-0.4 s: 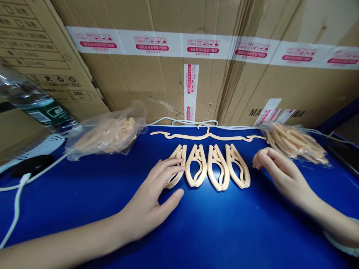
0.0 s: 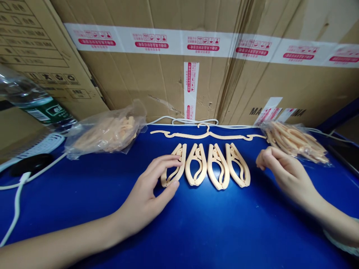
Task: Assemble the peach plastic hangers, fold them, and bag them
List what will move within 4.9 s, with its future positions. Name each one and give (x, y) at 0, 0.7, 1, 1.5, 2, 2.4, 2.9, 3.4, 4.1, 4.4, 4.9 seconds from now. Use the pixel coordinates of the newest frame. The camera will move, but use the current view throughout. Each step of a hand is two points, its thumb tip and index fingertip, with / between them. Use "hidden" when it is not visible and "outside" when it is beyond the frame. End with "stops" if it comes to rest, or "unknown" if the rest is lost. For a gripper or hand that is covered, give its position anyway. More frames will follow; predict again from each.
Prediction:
peach folding plastic hanger: (208, 134) (208, 134) (208, 134) (217, 136) (219, 136) (233, 124) (214, 147) (212, 154) (216, 213) (207, 214) (219, 202)
left hand: (176, 178)/(183, 166) (171, 168)/(173, 163) (169, 171)/(173, 167) (169, 170)/(173, 166) (170, 165)/(170, 160) (169, 158)/(168, 147) (181, 177)/(185, 158) (174, 164)/(175, 157) (185, 175)/(177, 158) (192, 188)/(174, 192) (196, 214)/(207, 190)
right hand: (262, 150)/(264, 166) (247, 151)/(243, 133) (245, 152)/(239, 139) (247, 150)/(247, 150) (251, 143)/(252, 145) (274, 140)/(275, 141) (265, 160)/(261, 154) (274, 164)/(256, 153) (251, 175)/(250, 165) (240, 230)/(220, 205) (243, 228)/(222, 190)

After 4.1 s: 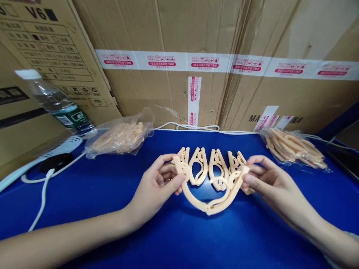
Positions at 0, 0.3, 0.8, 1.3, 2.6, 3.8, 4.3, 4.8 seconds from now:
peach folding plastic hanger: (212, 200) (204, 198) (214, 190) (212, 195) (255, 167) (240, 143) stops
peach folding plastic hanger: (240, 164) (240, 164) (240, 164) (240, 164) (241, 174) (223, 142) stops
peach folding plastic hanger: (218, 166) (218, 166) (218, 166) (218, 166) (218, 166) (206, 141) stops
peach folding plastic hanger: (197, 166) (197, 166) (197, 166) (197, 166) (198, 168) (191, 139) (190, 141) (190, 142)
peach folding plastic hanger: (181, 158) (181, 158) (181, 158) (181, 158) (176, 166) (175, 139) (174, 139) (174, 142)
clear plastic bag: (121, 132) (121, 132) (121, 132) (121, 132) (121, 132) (121, 132) (121, 132) (110, 136)
left hand: (187, 173)/(181, 159) (193, 184)/(178, 187) (196, 206)/(206, 186) (194, 219)/(209, 187) (195, 221)/(207, 186) (196, 167)/(199, 147) (192, 165)/(199, 148) (148, 133)/(148, 116)
right hand: (244, 173)/(245, 166) (234, 220)/(217, 199) (238, 221)/(220, 188) (238, 227)/(217, 195) (232, 196)/(233, 160) (206, 159)/(207, 140) (209, 156)/(209, 139) (217, 160)/(213, 151)

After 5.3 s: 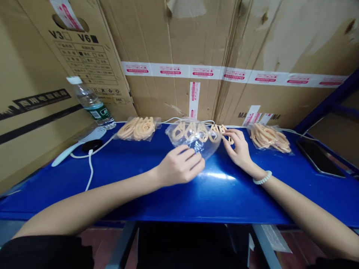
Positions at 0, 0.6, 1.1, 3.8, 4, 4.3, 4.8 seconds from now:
peach folding plastic hanger: (227, 134) (227, 134) (227, 134) hidden (219, 187) (210, 166) (216, 150)
clear plastic bag: (194, 140) (211, 163) (210, 167) (206, 161) stops
left hand: (198, 161)/(200, 161) (200, 189)/(201, 183) (197, 169)/(196, 162) (204, 227)/(214, 190) (204, 227)/(215, 188) (205, 229)/(216, 191) (206, 231)/(216, 192)
right hand: (225, 139)/(221, 135) (223, 146)/(218, 135) (209, 175)/(203, 150) unknown

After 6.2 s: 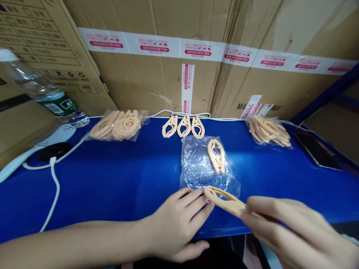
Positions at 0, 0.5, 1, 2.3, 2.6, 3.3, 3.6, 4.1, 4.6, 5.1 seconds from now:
peach folding plastic hanger: (227, 202) (191, 160) (191, 163) (188, 154) stops
peach folding plastic hanger: (197, 127) (197, 127) (197, 127) (211, 128) (229, 131) (215, 173) (212, 149) (209, 149) stops
peach folding plastic hanger: (184, 126) (184, 126) (184, 126) (184, 126) (184, 126) (184, 126) (184, 126) (184, 126) (191, 127) (228, 180)
left hand: (210, 246)/(215, 205) (209, 243)/(215, 208) (208, 242)/(209, 214) (209, 234)/(215, 204) (208, 232)/(215, 204) (210, 231)/(215, 204) (208, 229)/(215, 204) (204, 211)/(212, 199) (187, 179)/(189, 179) (185, 174)/(199, 172)
right hand: (266, 229)/(244, 223) (196, 183)/(191, 177) (199, 192)/(192, 183) (223, 130)/(218, 130) (245, 130)/(239, 128) (224, 212)/(221, 208) (215, 169)/(216, 172) (200, 128)/(189, 123) (200, 125)/(195, 125) (269, 195)/(246, 191)

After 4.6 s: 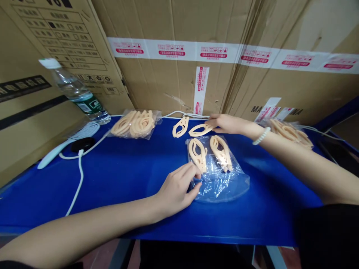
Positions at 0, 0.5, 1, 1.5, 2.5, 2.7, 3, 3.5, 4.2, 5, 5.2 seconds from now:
peach folding plastic hanger: (202, 129) (240, 187) (197, 152) (197, 153) (197, 153) (197, 153) (197, 153) (197, 153) (196, 193) stops
peach folding plastic hanger: (181, 127) (181, 127) (181, 127) (181, 127) (229, 191) (218, 152) (216, 152) (216, 152) (222, 193) (219, 192) (218, 190)
clear plastic bag: (217, 169) (213, 170) (212, 166) (216, 170) (211, 167) (211, 167) (216, 167) (214, 168) (213, 195) (210, 193) (209, 192)
left hand: (197, 181)/(199, 182) (195, 177)/(209, 176) (196, 177)/(209, 171) (196, 177)/(205, 181) (193, 174)/(208, 169) (194, 175)/(210, 169) (191, 165)/(205, 165) (186, 189)/(198, 185) (180, 209)/(180, 223) (183, 198)/(185, 208) (182, 197)/(184, 206)
right hand: (212, 128)/(206, 128) (287, 209)/(261, 201) (207, 179)/(203, 176) (195, 126)/(183, 124) (256, 230)/(242, 232) (221, 177)/(213, 172) (257, 176)/(237, 168) (247, 177)/(240, 177) (259, 208)/(263, 220) (240, 196)/(242, 196) (241, 196)/(239, 199)

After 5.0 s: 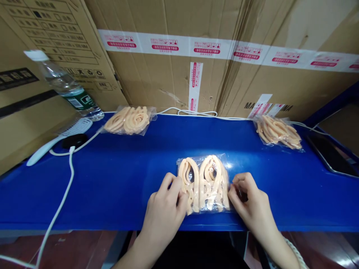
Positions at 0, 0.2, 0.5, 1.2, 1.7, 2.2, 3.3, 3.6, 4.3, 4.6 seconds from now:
peach folding plastic hanger: (189, 184) (188, 182) (190, 183) (191, 183) (192, 209) (166, 211) hidden hidden hidden hidden
peach folding plastic hanger: (212, 182) (211, 181) (212, 181) (214, 183) (220, 209) (204, 197) hidden hidden hidden hidden
clear plastic bag: (203, 184) (203, 183) (203, 183) (204, 185) (208, 212) (189, 203) (132, 113) (133, 115) (130, 120) (130, 120)
left hand: (177, 189)/(178, 198) (176, 188)/(178, 196) (174, 196)/(187, 196) (187, 222)/(185, 205) (178, 234)/(177, 245) (134, 221)/(145, 226) (123, 95)/(118, 93) (124, 103)/(119, 100) (163, 95)/(163, 96) (252, 131)/(249, 130)
right hand: (231, 186)/(233, 185) (232, 185)/(230, 189) (232, 188)/(228, 186) (224, 225)/(229, 190) (247, 231)/(236, 228) (241, 204)/(225, 204) (139, 103)/(144, 104) (140, 107)/(144, 109) (204, 121)/(204, 123) (287, 116)/(288, 115)

